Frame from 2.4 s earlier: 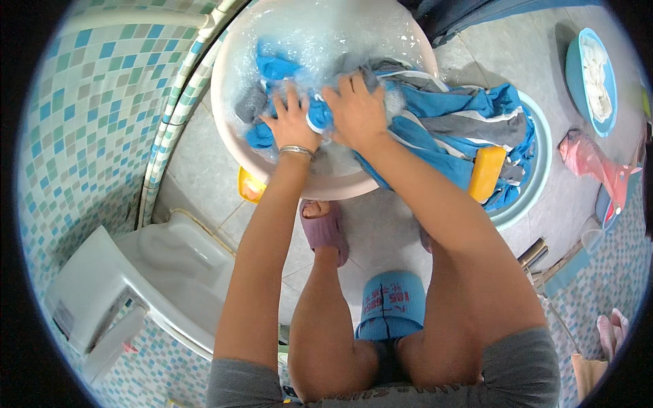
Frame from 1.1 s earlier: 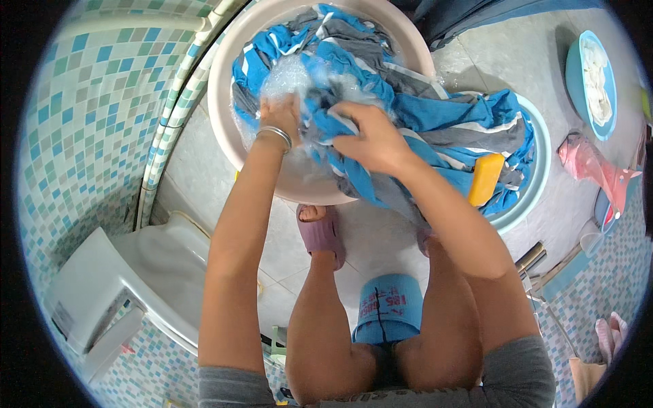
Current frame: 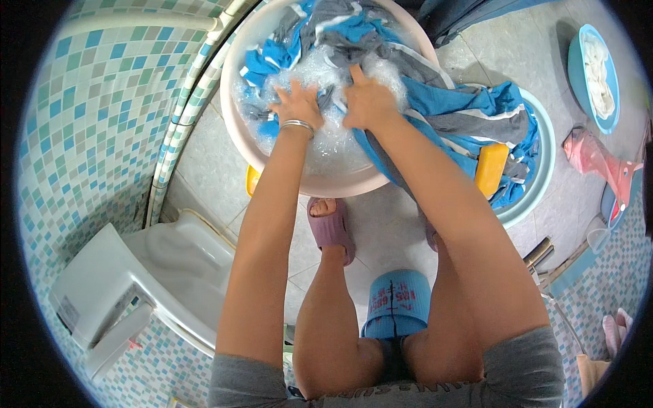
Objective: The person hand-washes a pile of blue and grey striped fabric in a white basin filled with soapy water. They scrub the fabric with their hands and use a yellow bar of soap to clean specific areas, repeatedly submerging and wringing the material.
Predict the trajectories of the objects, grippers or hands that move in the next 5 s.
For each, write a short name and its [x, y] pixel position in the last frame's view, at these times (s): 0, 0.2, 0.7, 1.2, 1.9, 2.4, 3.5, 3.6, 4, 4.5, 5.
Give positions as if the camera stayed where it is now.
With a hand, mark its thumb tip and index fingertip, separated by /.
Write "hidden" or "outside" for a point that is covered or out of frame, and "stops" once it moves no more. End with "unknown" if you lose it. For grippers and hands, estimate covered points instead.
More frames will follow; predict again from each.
blue and grey striped fabric: [403, 102] [402, 99] [398, 107] [409, 125] [413, 123] [451, 138] [370, 95] [367, 98] [365, 101] [368, 104] [394, 98]
yellow bar of soap: [491, 169] [491, 169] [491, 169] [492, 169] [520, 177] [516, 194] [416, 123] [414, 123] [408, 119] [411, 107] [407, 113]
left hand: [315, 116]/[312, 88] [309, 104]/[299, 86] [264, 149]/[251, 126] [367, 172]/[395, 98] [383, 151]/[390, 129] [374, 224]/[326, 163] [339, 139]/[333, 102] [339, 134]/[334, 98] [334, 111]/[334, 97] [335, 110]/[338, 90] [334, 104]/[337, 90]
right hand: [352, 122]/[352, 101] [346, 108]/[350, 90] [336, 173]/[338, 140] [475, 176]/[503, 140] [508, 183]/[538, 146] [506, 189]/[506, 163] [376, 98]/[382, 80] [377, 97]/[384, 84] [375, 110]/[374, 80] [377, 107]/[379, 85] [371, 116]/[371, 93]

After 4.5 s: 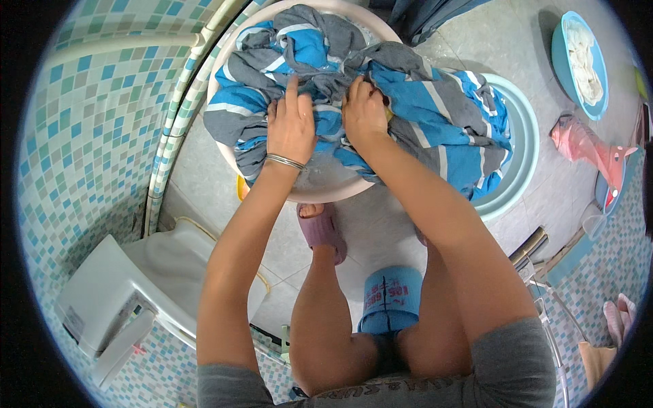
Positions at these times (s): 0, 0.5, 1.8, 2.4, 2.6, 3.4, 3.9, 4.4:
blue and grey striped fabric: [342, 107] [369, 99] [357, 126] [363, 115] [355, 116] [365, 118] [365, 110] [370, 128]
yellow bar of soap: [385, 106] [382, 113] [498, 146] [303, 107] [279, 158] [310, 128] [334, 145] [300, 124]
left hand: [310, 116]/[311, 97] [311, 109]/[313, 95] [302, 182]/[285, 168] [281, 171]/[293, 144] [266, 156]/[289, 130] [275, 139]/[302, 122] [279, 172]/[308, 156] [246, 178]/[279, 141]
right hand: [352, 109]/[353, 87] [346, 119]/[345, 96] [487, 165]/[501, 110] [297, 124]/[300, 85] [277, 164]/[280, 129] [300, 129]/[321, 102] [310, 151]/[303, 108] [279, 141]/[290, 94]

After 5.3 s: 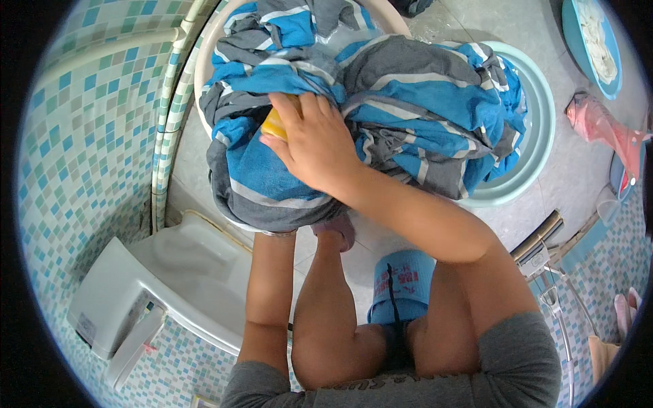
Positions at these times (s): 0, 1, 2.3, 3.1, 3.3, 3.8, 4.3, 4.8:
blue and grey striped fabric: [359, 112] [346, 110] [350, 102] [330, 119] [340, 121] [343, 126] [344, 125] [336, 124]
yellow bar of soap: [279, 121] [225, 171] [378, 76] [341, 95] [345, 91] [421, 120] [403, 107] [386, 98]
left hand: [231, 156]/[271, 115] [203, 175]/[226, 136] [301, 98]/[304, 79] [308, 192]/[307, 179] [315, 136]/[307, 91] [282, 170]/[252, 141] [304, 198]/[276, 171] [296, 200]/[276, 187]
right hand: [264, 146]/[271, 100] [212, 198]/[194, 155] [372, 55]/[379, 42] [347, 111]/[335, 80] [353, 115]/[337, 87] [449, 139]/[438, 97] [402, 138]/[400, 63] [390, 124]/[381, 97]

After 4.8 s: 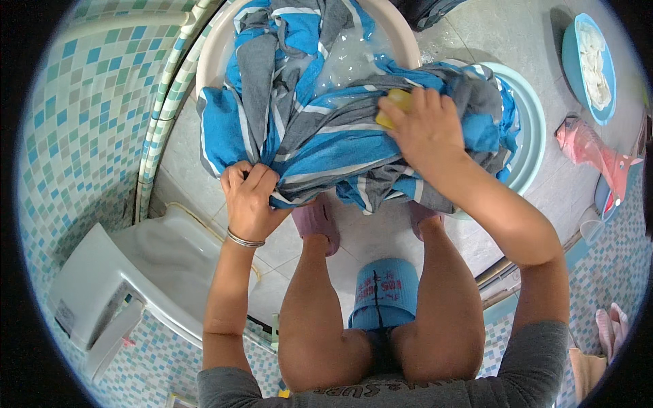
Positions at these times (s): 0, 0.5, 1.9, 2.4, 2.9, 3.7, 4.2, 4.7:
blue and grey striped fabric: [342, 128] [360, 125] [372, 129] [366, 137] [371, 117] [354, 123] [349, 146] [342, 134]
yellow bar of soap: [393, 108] [420, 160] [397, 160] [411, 172] [316, 146] [342, 150] [341, 118] [346, 73]
left hand: [294, 198]/[276, 183] [355, 125]/[342, 107] [352, 121]/[374, 92] [297, 147]/[275, 130] [329, 225]/[333, 191] [312, 212]/[299, 164] [315, 151]/[303, 130] [317, 56]/[337, 69]
right hand: [394, 133]/[387, 106] [430, 183]/[424, 134] [410, 170]/[403, 136] [426, 186]/[419, 146] [322, 162]/[314, 124] [339, 174]/[337, 140] [355, 121]/[348, 103] [326, 102]/[345, 52]

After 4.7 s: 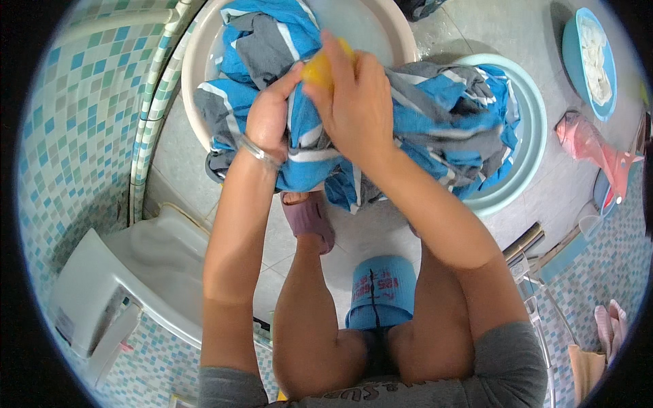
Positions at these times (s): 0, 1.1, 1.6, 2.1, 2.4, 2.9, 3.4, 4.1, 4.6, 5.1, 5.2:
blue and grey striped fabric: [326, 133] [336, 112] [327, 118] [323, 97] [346, 111] [345, 93] [332, 108] [342, 114] [337, 109] [319, 95] [317, 102]
yellow bar of soap: [324, 67] [458, 139] stops
left hand: [296, 51]/[318, 63] [243, 119]/[251, 88] [337, 38]/[310, 24] [382, 91]/[369, 89] [310, 92]/[308, 68] [349, 139]/[367, 106] [358, 102]/[342, 100] [286, 144]/[281, 121] [303, 111]/[289, 71] [372, 71]/[353, 72] [355, 71]/[345, 70]
right hand: [307, 100]/[324, 44] [346, 75]/[362, 58] [351, 57]/[336, 71] [364, 56]/[351, 61] [365, 63]/[340, 73] [364, 49]/[335, 61] [344, 74]/[335, 83] [393, 52]/[387, 47] [354, 60]/[345, 55] [367, 53]/[341, 65] [353, 63]/[335, 75]

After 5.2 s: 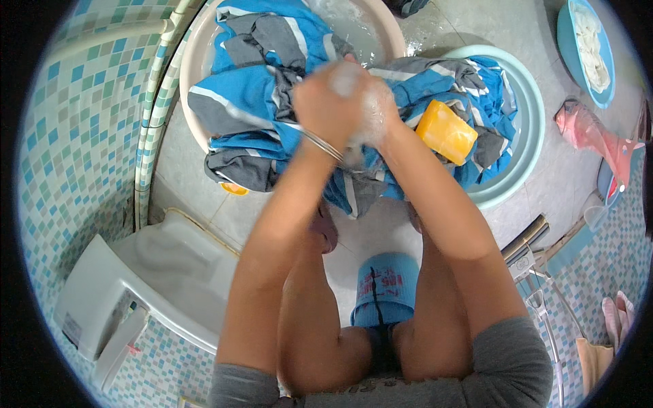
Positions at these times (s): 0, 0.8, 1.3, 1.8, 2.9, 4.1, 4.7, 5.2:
blue and grey striped fabric: [311, 102] [314, 104] [333, 113] [312, 109] [350, 100] [340, 107] [336, 112] [321, 97]
left hand: [346, 70]/[337, 70] [370, 96]/[361, 94] [326, 56]/[313, 64] [291, 153]/[272, 77] [358, 97]/[309, 31] [288, 68]/[287, 58] [313, 111]/[301, 94] [378, 95]/[363, 95]
right hand: [345, 62]/[329, 75] [361, 69]/[350, 69] [335, 83]/[350, 64] [323, 126]/[322, 81] [374, 53]/[351, 48] [373, 54]/[340, 59] [359, 65]/[353, 55] [348, 81]/[346, 66]

